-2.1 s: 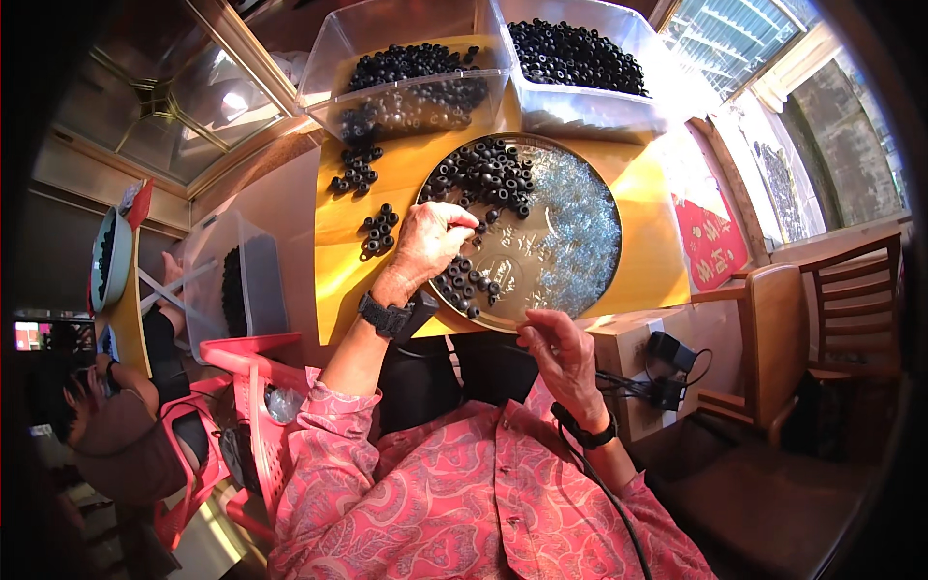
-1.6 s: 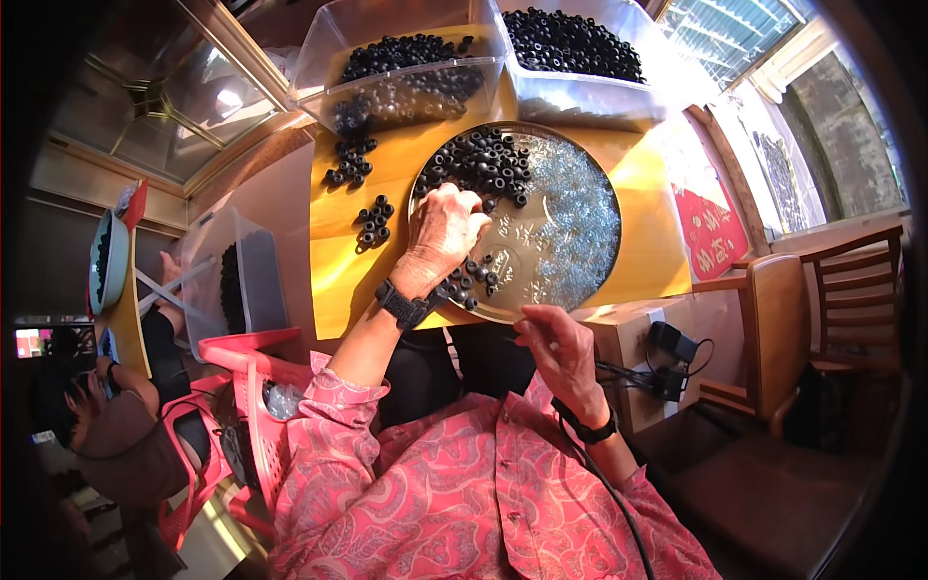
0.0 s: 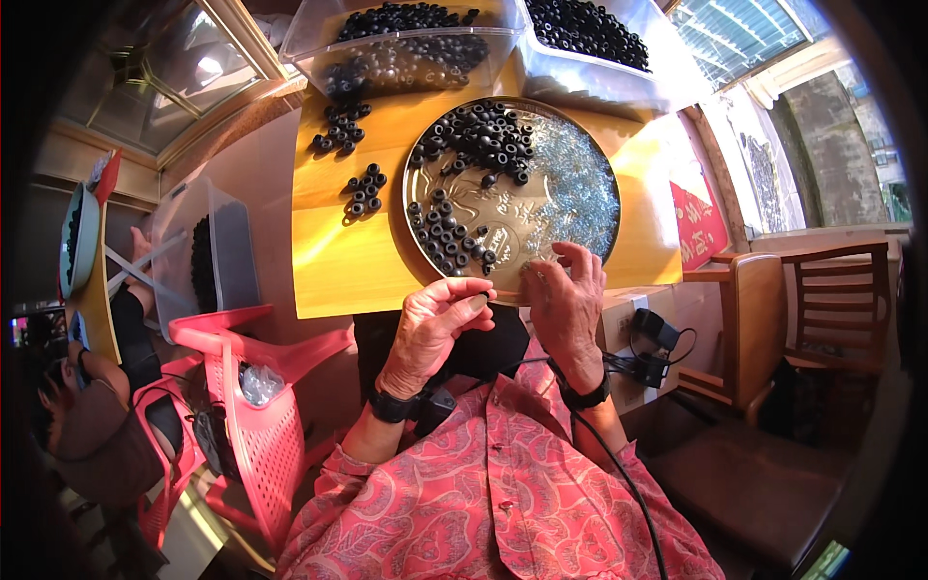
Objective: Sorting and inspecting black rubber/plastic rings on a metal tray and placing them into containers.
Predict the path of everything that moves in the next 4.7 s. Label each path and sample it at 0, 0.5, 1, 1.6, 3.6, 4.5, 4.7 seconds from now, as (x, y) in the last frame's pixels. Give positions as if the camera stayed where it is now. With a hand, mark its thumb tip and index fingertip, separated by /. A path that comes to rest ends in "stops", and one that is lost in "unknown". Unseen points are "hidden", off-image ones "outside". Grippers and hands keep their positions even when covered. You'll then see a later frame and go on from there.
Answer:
black rubber ring: (489, 297) (489, 300) (483, 299) (476, 296) (468, 306) (488, 312) (486, 308)
right hand: (537, 276)/(541, 266) (543, 275)/(546, 265) (537, 270)/(540, 263) (531, 268)/(533, 261) (495, 275)/(503, 269) (509, 308)/(504, 290) (515, 310)/(513, 291)

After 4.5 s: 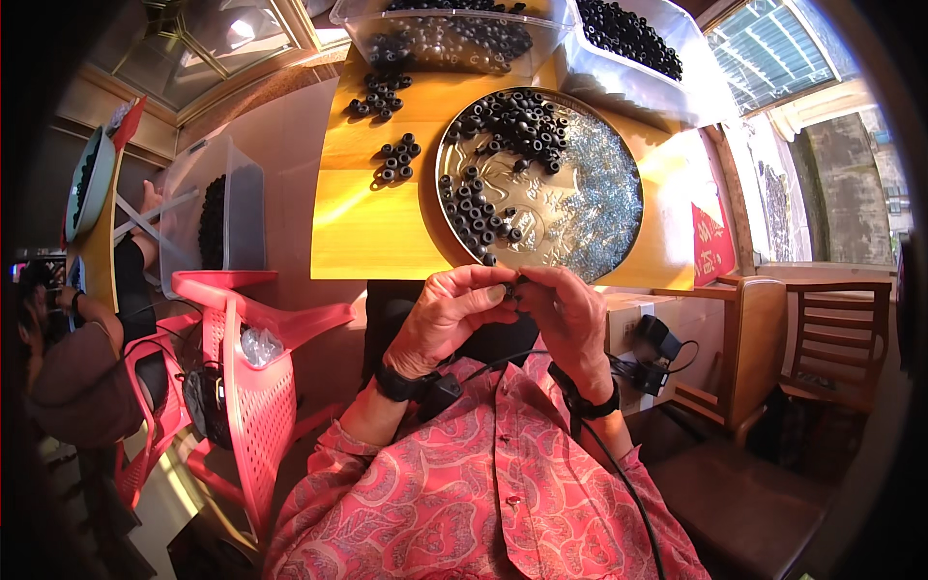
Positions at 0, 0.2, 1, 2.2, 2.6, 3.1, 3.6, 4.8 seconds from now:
black rubber ring: (509, 291) (509, 286) (521, 283) (518, 287) (519, 291) (508, 291) (497, 292) (490, 280)
left hand: (495, 289)/(510, 271) (492, 283)/(509, 269) (503, 281)/(519, 267) (505, 288)/(515, 270) (507, 292)/(516, 280) (512, 292)/(517, 286) (486, 283)/(503, 278) (465, 279)/(493, 263)
right hand: (530, 290)/(528, 271) (536, 292)/(536, 273) (536, 296)/(540, 279) (526, 299)/(534, 284) (524, 303)/(532, 288) (515, 309)/(521, 295) (529, 305)/(531, 287) (507, 305)/(514, 276)

